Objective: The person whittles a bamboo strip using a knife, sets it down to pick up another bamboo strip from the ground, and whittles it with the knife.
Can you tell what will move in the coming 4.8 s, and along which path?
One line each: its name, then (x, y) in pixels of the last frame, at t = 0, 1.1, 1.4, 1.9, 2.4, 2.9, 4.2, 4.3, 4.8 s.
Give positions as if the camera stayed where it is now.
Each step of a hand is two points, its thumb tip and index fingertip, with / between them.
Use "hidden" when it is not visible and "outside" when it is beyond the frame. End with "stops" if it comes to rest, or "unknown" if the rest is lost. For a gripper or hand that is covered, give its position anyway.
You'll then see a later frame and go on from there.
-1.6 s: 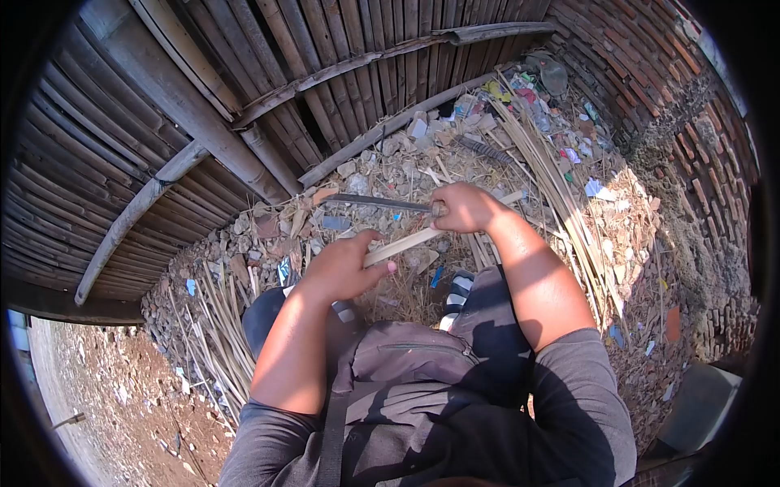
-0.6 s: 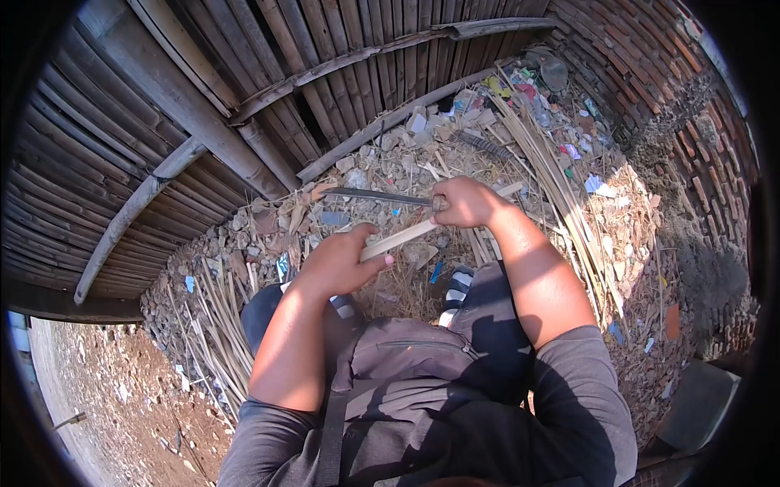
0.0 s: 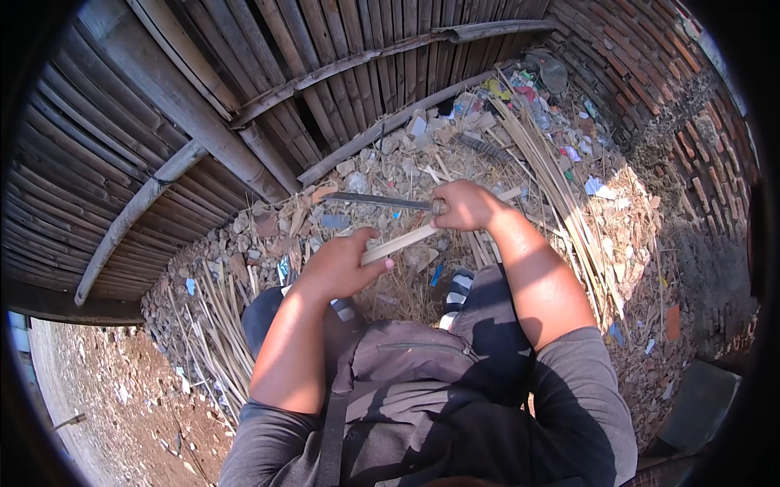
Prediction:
long knife with wooden handle: (400, 203) (392, 214) (390, 217) (391, 221) (391, 222) (390, 224) (400, 185) (404, 170) (399, 160)
pale flat bamboo strip: (411, 237) (408, 243) (409, 245) (408, 246) (408, 247) (408, 248) (401, 194) (403, 191) (413, 180)

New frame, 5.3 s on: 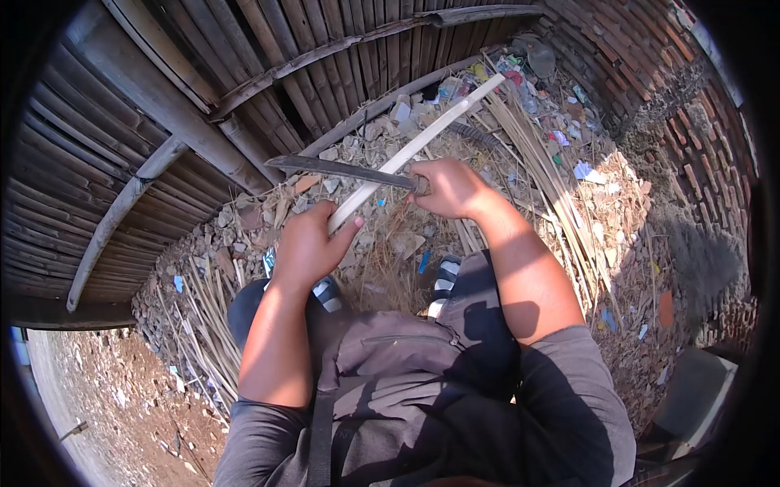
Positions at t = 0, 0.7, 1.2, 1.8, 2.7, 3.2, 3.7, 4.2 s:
long knife with wooden handle: (363, 174) (423, 103) (445, 90) (523, 116) (547, 114) (573, 224) (583, 246) (577, 257)
pale flat bamboo strip: (394, 164) (390, 152) (371, 150) (223, 205) hidden hidden hidden hidden
bunch of split bamboo strips: (547, 183) (547, 183) (547, 183) (547, 183) (547, 183) (547, 183) (550, 199) (530, 230)
left hand: (360, 223)/(335, 220) (353, 222)/(329, 215) (336, 219)/(314, 215) (212, 305)/(192, 309) (241, 392)/(240, 395) (219, 330)/(222, 335) (227, 341)/(226, 343) (234, 321)/(233, 315)
right hand: (415, 202)/(416, 179) (440, 167)/(451, 146) (451, 146)/(462, 130) (496, 141)/(502, 148) (520, 140)/(521, 145) (569, 249)/(573, 249) (590, 278)/(586, 270) (574, 292)/(578, 286)

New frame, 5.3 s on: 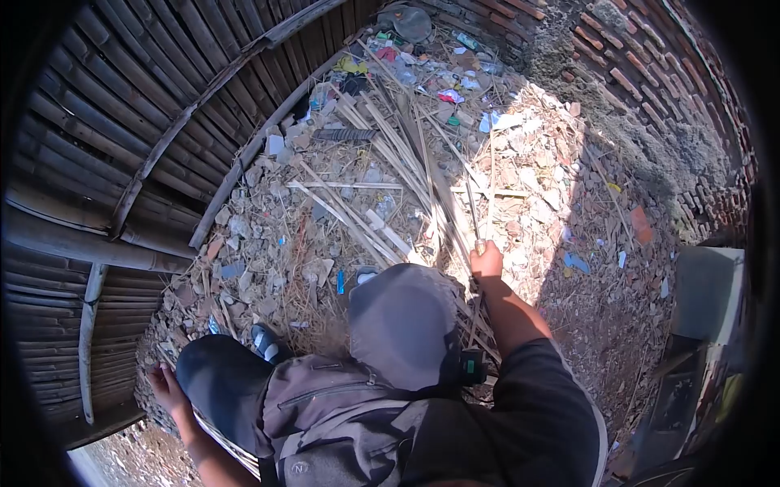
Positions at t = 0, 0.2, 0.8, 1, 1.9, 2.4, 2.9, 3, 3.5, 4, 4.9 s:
long knife with wooden handle: (474, 219) (444, 199) (452, 213) (457, 219) (467, 218) (462, 207) (309, 230) (291, 222) (183, 192) (206, 239) (209, 215)
long thin bamboo strip: hidden hidden hidden hidden (459, 217) (426, 205) (267, 281) (240, 281) (182, 246) (197, 228) (214, 215)
left hand: (161, 365)/(160, 362) (162, 372)/(159, 368) (170, 355)/(165, 352) (173, 344)/(169, 341) (174, 343)/(158, 335) (206, 257)/(172, 226) (215, 295)/(203, 275) (207, 296)/(201, 287) (171, 286)/(173, 291) (193, 287)/(189, 297) (200, 288)/(191, 290)
right hand: (473, 249)/(484, 245) (441, 234)/(452, 232) (458, 248)/(463, 241) (460, 252)/(465, 244) (476, 263)/(480, 253) (507, 270)/(502, 252) (393, 289)/(379, 264) (368, 268)/(358, 238) (226, 230)/(234, 193) (244, 258)/(249, 229) (255, 233)/(250, 206)

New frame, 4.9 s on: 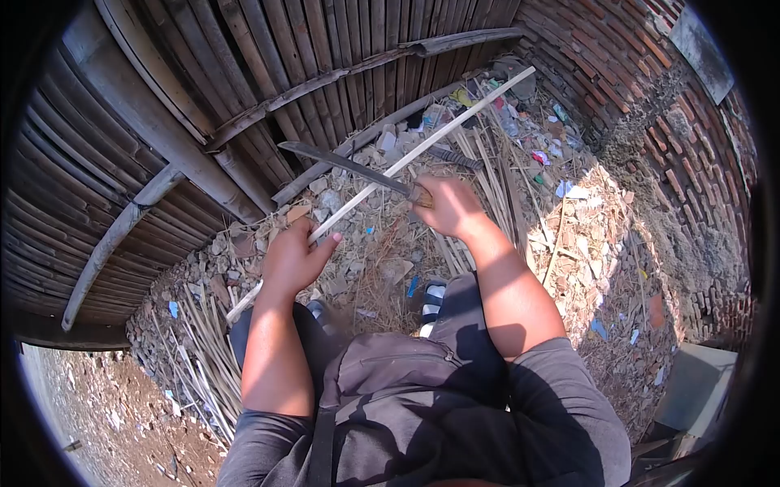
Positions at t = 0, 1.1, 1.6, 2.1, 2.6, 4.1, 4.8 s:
long knife with wooden handle: (369, 174) (357, 186) (356, 194) (360, 181) (349, 200) (381, 152) (357, 182)
right hand: (413, 208)/(415, 184) (407, 214)/(414, 192) (407, 221)/(410, 200) (409, 210)/(416, 193) (407, 222)/(408, 200) (418, 198)/(427, 175) (403, 214)/(410, 196)

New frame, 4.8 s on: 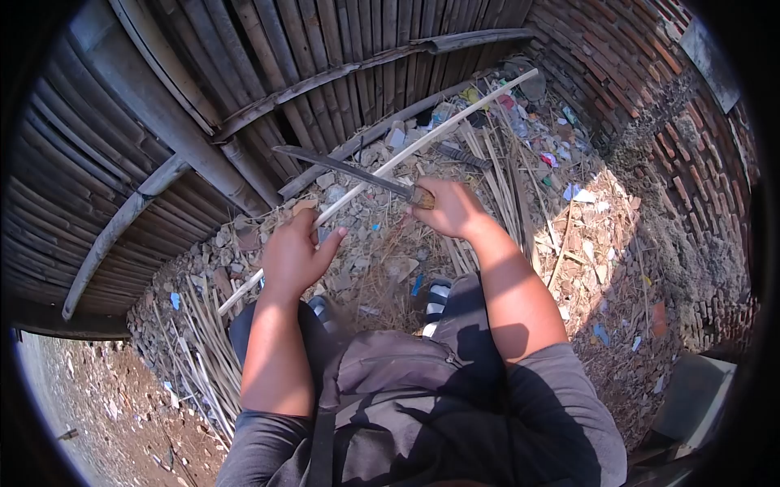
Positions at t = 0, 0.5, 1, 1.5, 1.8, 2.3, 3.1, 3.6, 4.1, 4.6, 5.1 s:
long knife with wooden handle: (366, 177) (360, 181) (426, 128) (397, 146) (404, 139) (408, 132) (406, 140) (450, 116) (350, 206) (409, 134) (395, 144)
long thin bamboo strip: (378, 173) (377, 176) (372, 172) (368, 178) (372, 184) (374, 183) (378, 179) (362, 172) (382, 186) (376, 178) (371, 173)
left hand: (342, 232)/(316, 227) (351, 236)/(320, 225) (346, 233)/(316, 220) (335, 230)/(308, 225) (343, 230)/(316, 228) (340, 237)/(317, 240) (346, 236)/(321, 242) (329, 232)/(306, 241) (343, 241)/(316, 246) (343, 237)/(317, 242) (336, 235)/(312, 246)
right hand: (411, 211)/(419, 193) (405, 213)/(411, 193) (444, 181)/(459, 161) (429, 190)/(439, 171) (432, 189)/(443, 169) (432, 182)/(445, 161) (433, 191)/(443, 175) (450, 175)/(459, 163) (402, 224)/(410, 204) (430, 185)/(439, 167) (430, 193)/(436, 171)

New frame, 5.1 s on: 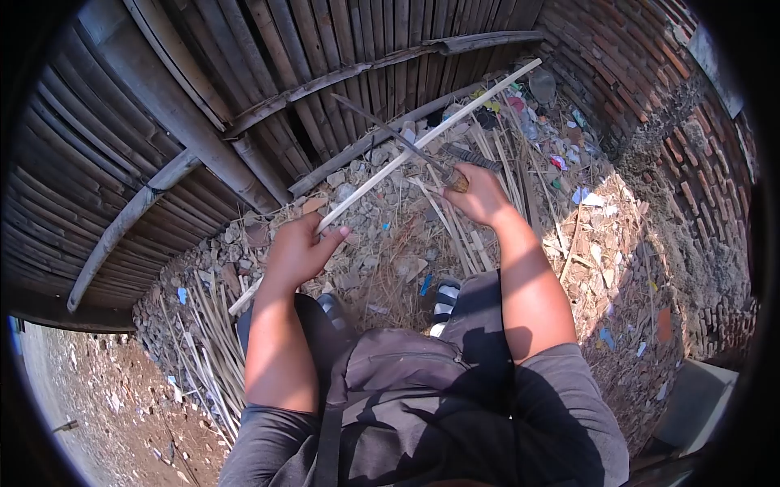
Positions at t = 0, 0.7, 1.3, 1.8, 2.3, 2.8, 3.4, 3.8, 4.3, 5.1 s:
long knife with wooden handle: (407, 144) (373, 183) (390, 160) (455, 125) (368, 182) (447, 124) (374, 176) (440, 129) (371, 186) (406, 152)
long thin bamboo strip: (384, 172) (392, 181) (390, 186) (382, 191) (393, 188) (382, 181) (391, 177) (380, 177) (391, 192) (385, 196)
right hand: (441, 192)/(447, 171) (420, 215)/(423, 195) (428, 203)/(435, 180) (462, 177)/(473, 161) (419, 212)/(427, 196) (458, 177)/(469, 161) (422, 207)/(429, 190) (452, 179)/(463, 164) (418, 215)/(425, 194) (438, 195)/(446, 174)

